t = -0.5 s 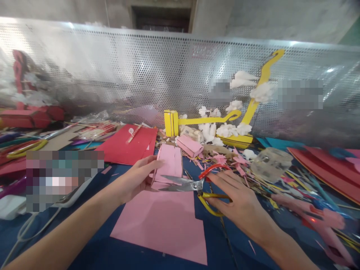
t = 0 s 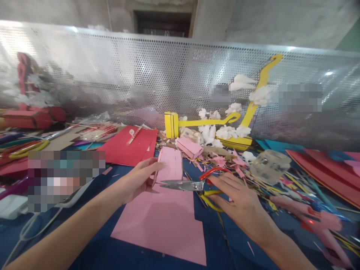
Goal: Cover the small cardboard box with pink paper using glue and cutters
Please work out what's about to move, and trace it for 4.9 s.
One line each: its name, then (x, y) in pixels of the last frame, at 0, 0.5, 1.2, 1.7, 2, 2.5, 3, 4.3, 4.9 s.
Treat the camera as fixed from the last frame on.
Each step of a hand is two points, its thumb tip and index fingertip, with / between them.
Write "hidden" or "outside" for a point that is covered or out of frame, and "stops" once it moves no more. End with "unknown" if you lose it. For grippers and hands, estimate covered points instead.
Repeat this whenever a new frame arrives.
small cardboard box covered in pink paper: (169, 167) (165, 161) (164, 155) (158, 151) (160, 156) (166, 169) (169, 165) (173, 169) (170, 169)
scissors with red and yellow handles: (200, 187) (216, 176) (205, 180) (204, 180) (207, 176) (208, 175) (206, 179) (206, 176) (212, 174)
left hand: (168, 164)/(164, 162) (166, 160)/(161, 160) (174, 167)/(167, 163) (168, 163)/(161, 158) (167, 159)/(166, 157) (174, 170)/(170, 160) (179, 177)/(175, 159) (182, 182)/(179, 163) (172, 165)/(172, 157)
right hand: (210, 189)/(201, 180) (212, 183)/(212, 178) (204, 188)/(208, 179) (209, 189)/(207, 176) (208, 187)/(210, 174) (211, 186)/(211, 173) (212, 188)/(211, 176) (213, 184)/(211, 175) (206, 185)/(212, 171)

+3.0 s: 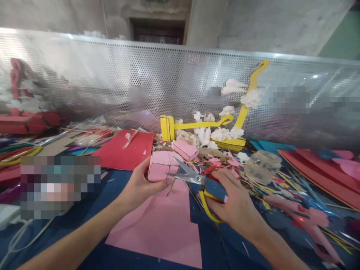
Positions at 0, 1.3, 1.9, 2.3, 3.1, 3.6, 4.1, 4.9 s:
scissors with red and yellow handles: (201, 181) (201, 178) (207, 176) (198, 181) (195, 180) (195, 180) (195, 180) (200, 175)
left hand: (174, 180)/(170, 162) (177, 184)/(174, 166) (167, 168)/(167, 160) (169, 167)/(167, 161) (175, 175)/(169, 166) stops
right hand: (207, 190)/(206, 177) (208, 185)/(205, 176) (201, 187)/(207, 172) (197, 193)/(199, 181) (200, 191)/(196, 181) (198, 191)/(195, 180) (199, 189)/(196, 181) (201, 185)/(200, 180)

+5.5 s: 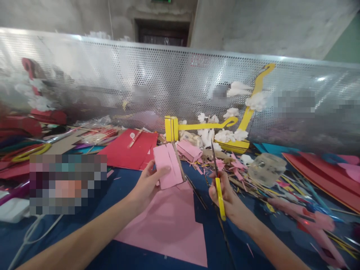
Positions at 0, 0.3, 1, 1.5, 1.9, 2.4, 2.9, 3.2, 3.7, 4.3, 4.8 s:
small cardboard box covered in pink paper: (169, 165) (172, 172) (182, 179) (164, 167) (167, 169) (158, 158) (156, 156) (153, 153) (165, 170) (173, 185) (164, 174)
scissors with red and yellow handles: (217, 177) (216, 178) (218, 177) (214, 174) (213, 169) (199, 184) (199, 184) (208, 175) (222, 185) stops
slim metal craft knife: (196, 194) (196, 194) (196, 194) (196, 194) (196, 194) (196, 194) (196, 194) (196, 194) (195, 188) (209, 171) (208, 179)
left hand: (171, 166)/(166, 158) (173, 179)/(174, 164) (177, 192)/(177, 182) (157, 152)/(166, 157) (161, 156)/(168, 157) (151, 149)/(158, 144) (148, 148)/(155, 142) (145, 145)/(151, 143) (167, 164)/(167, 158) (174, 175)/(178, 172) (170, 165)/(163, 158)
right hand: (206, 183)/(209, 178) (203, 181)/(209, 174) (201, 185)/(201, 184) (216, 181)/(216, 175) (210, 181)/(211, 172) (203, 198)/(199, 183) (203, 197)/(200, 186) (208, 186)/(208, 181) (199, 187)/(199, 189) (212, 177)/(209, 172) (210, 186)/(202, 175)

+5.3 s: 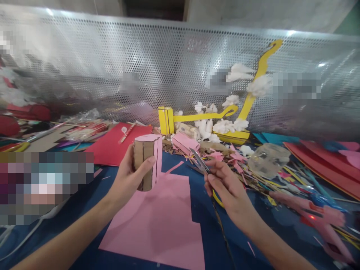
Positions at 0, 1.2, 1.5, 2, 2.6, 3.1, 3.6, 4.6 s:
small cardboard box covered in pink paper: (148, 161) (155, 171) (149, 165) (130, 149) (133, 152) (137, 166) (134, 171) (134, 171)
slim metal craft knife: (202, 164) (202, 177) (209, 169) (241, 133) (236, 112) (205, 155) (180, 165) (172, 170)
narrow pink paper strip: (174, 168) (183, 182) (187, 183) (193, 158) (188, 172) stops
left hand: (153, 155)/(148, 143) (154, 159)/(152, 147) (147, 152)/(149, 144) (130, 139)/(127, 132) (135, 140)/(135, 137) (142, 151)/(140, 144) (179, 162)/(181, 173) (172, 167)/(167, 177)
right hand: (208, 172)/(205, 165) (183, 186)/(181, 183) (189, 178)/(189, 184) (217, 143)/(215, 144) (218, 115)/(221, 118) (206, 148)/(192, 155) (181, 172)/(177, 183) (176, 182)/(177, 191)

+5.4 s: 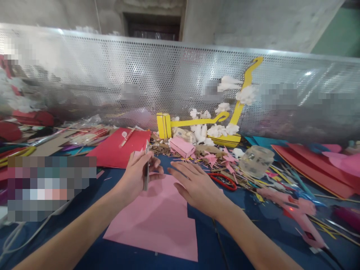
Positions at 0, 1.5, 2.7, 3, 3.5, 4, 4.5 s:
small cardboard box covered in pink paper: (137, 161) (137, 161) (152, 164) (154, 164) (166, 178) (165, 176) (165, 175)
slim metal craft knife: (147, 167) hidden (187, 156) (195, 155) (190, 179) (178, 182) (177, 182)
left hand: (156, 151)/(152, 158) (166, 123)/(165, 124) unknown
right hand: (177, 182)/(168, 172) (180, 187)/(174, 191) (187, 166)/(185, 166) (199, 161)/(197, 164) (192, 183)/(186, 177) (189, 188)/(178, 179) (189, 188)/(181, 186)

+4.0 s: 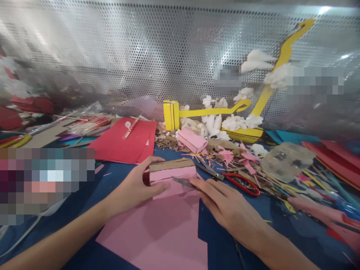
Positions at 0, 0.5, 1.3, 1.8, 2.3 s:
slim metal craft knife: (188, 184) (188, 185) (191, 183) (200, 183) (210, 164)
left hand: (170, 182)/(167, 164) (170, 182)/(167, 164) (169, 182)/(166, 164) (169, 181)/(165, 164) (166, 169)/(160, 163)
right hand: (202, 192)/(189, 181) (203, 194)/(193, 189) (205, 194)/(194, 188) (208, 189)/(199, 186) (211, 173)/(207, 172)

